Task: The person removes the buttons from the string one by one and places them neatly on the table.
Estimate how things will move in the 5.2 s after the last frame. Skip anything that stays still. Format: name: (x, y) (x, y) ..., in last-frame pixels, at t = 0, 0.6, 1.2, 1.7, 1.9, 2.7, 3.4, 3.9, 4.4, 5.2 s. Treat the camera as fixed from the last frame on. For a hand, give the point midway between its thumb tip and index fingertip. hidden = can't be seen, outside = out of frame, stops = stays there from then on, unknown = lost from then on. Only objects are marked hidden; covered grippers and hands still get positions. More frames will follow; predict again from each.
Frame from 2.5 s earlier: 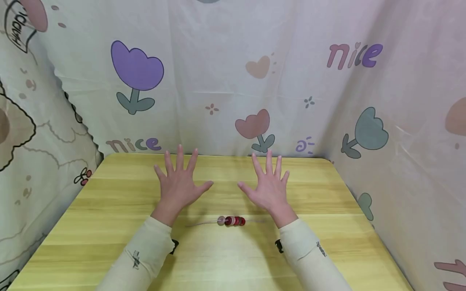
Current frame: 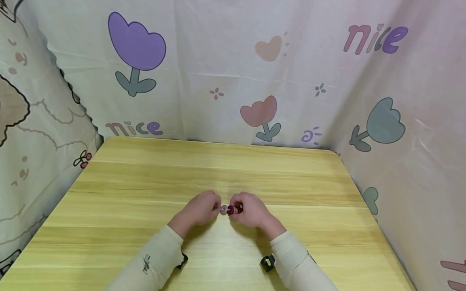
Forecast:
pale pink button: (224, 209) (223, 212) (225, 199) (228, 199) (229, 198) (228, 200) (224, 200) (218, 199) (212, 199) (202, 197)
dark red button: (230, 210) (226, 212) (227, 199) stops
left hand: (213, 213) (215, 211) (215, 203) (223, 201) (227, 201) (226, 204) (222, 205) (215, 203) (209, 203) (198, 202)
right hand: (227, 216) (224, 214) (227, 205) (229, 203) (230, 203) (228, 205) stops

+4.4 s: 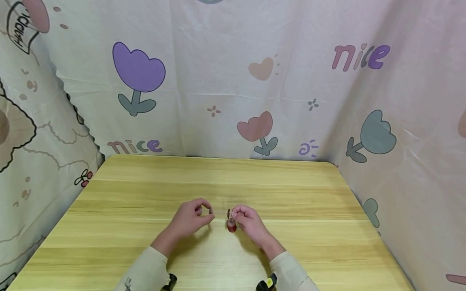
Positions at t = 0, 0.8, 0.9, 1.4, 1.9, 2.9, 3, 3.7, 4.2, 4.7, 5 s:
pale pink button: (210, 212) (200, 210) (199, 211) (188, 211) (180, 220) (178, 222) (178, 222) hidden hidden hidden hidden
left hand: (207, 216) (196, 215) (195, 215) (183, 216) (176, 226) (176, 225) (178, 224) (192, 218) (201, 218) (210, 217) (215, 217)

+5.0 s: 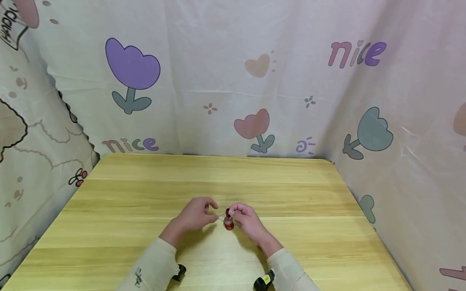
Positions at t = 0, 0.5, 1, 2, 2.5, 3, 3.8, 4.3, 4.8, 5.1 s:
dark red button: (228, 213) (227, 213) (226, 212) (224, 210) (219, 209) (215, 209) (201, 206) (195, 205) (185, 204) (178, 205)
left hand: (212, 216) (220, 219) (217, 216) (222, 216) (216, 214) (211, 214) (197, 211) (191, 210) (180, 208) (172, 209)

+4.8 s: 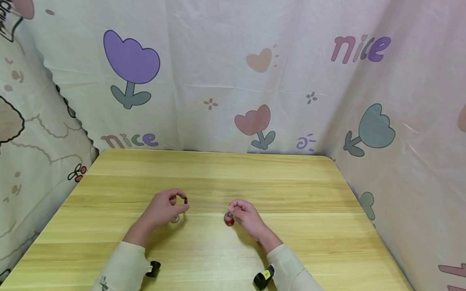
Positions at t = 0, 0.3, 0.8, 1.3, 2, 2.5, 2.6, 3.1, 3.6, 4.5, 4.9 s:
dark red button: (186, 200) (178, 202) (167, 210) (163, 215) (160, 218) hidden hidden hidden hidden (161, 218) (161, 218)
left hand: (181, 205) (173, 206) (165, 214) (157, 220) (156, 222) (166, 214) (169, 212) (183, 207) (200, 208) (220, 214) (218, 208)

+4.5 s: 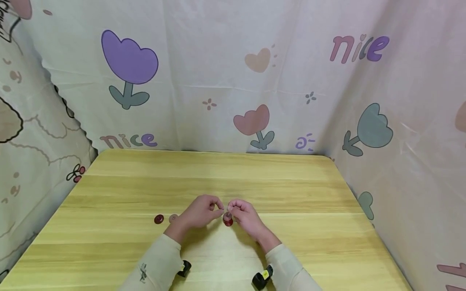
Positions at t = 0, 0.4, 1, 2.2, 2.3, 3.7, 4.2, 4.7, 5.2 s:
left hand: (218, 214) (216, 208) (208, 201) (189, 188) (188, 187) (192, 189) (192, 192) (193, 191) (208, 201)
right hand: (224, 213) (222, 213) (222, 215) (221, 215) (221, 217) (224, 221) stops

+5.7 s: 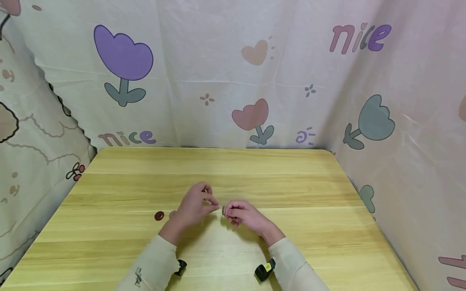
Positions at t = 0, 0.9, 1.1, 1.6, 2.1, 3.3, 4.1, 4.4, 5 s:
pale pink button: (224, 211) (224, 212) (224, 211) (224, 210) (222, 209) (209, 204) (196, 201) (192, 200) (181, 197)
left hand: (213, 209) (215, 211) (215, 211) (223, 214) (221, 215) (205, 209) (192, 205) (187, 204) (177, 201)

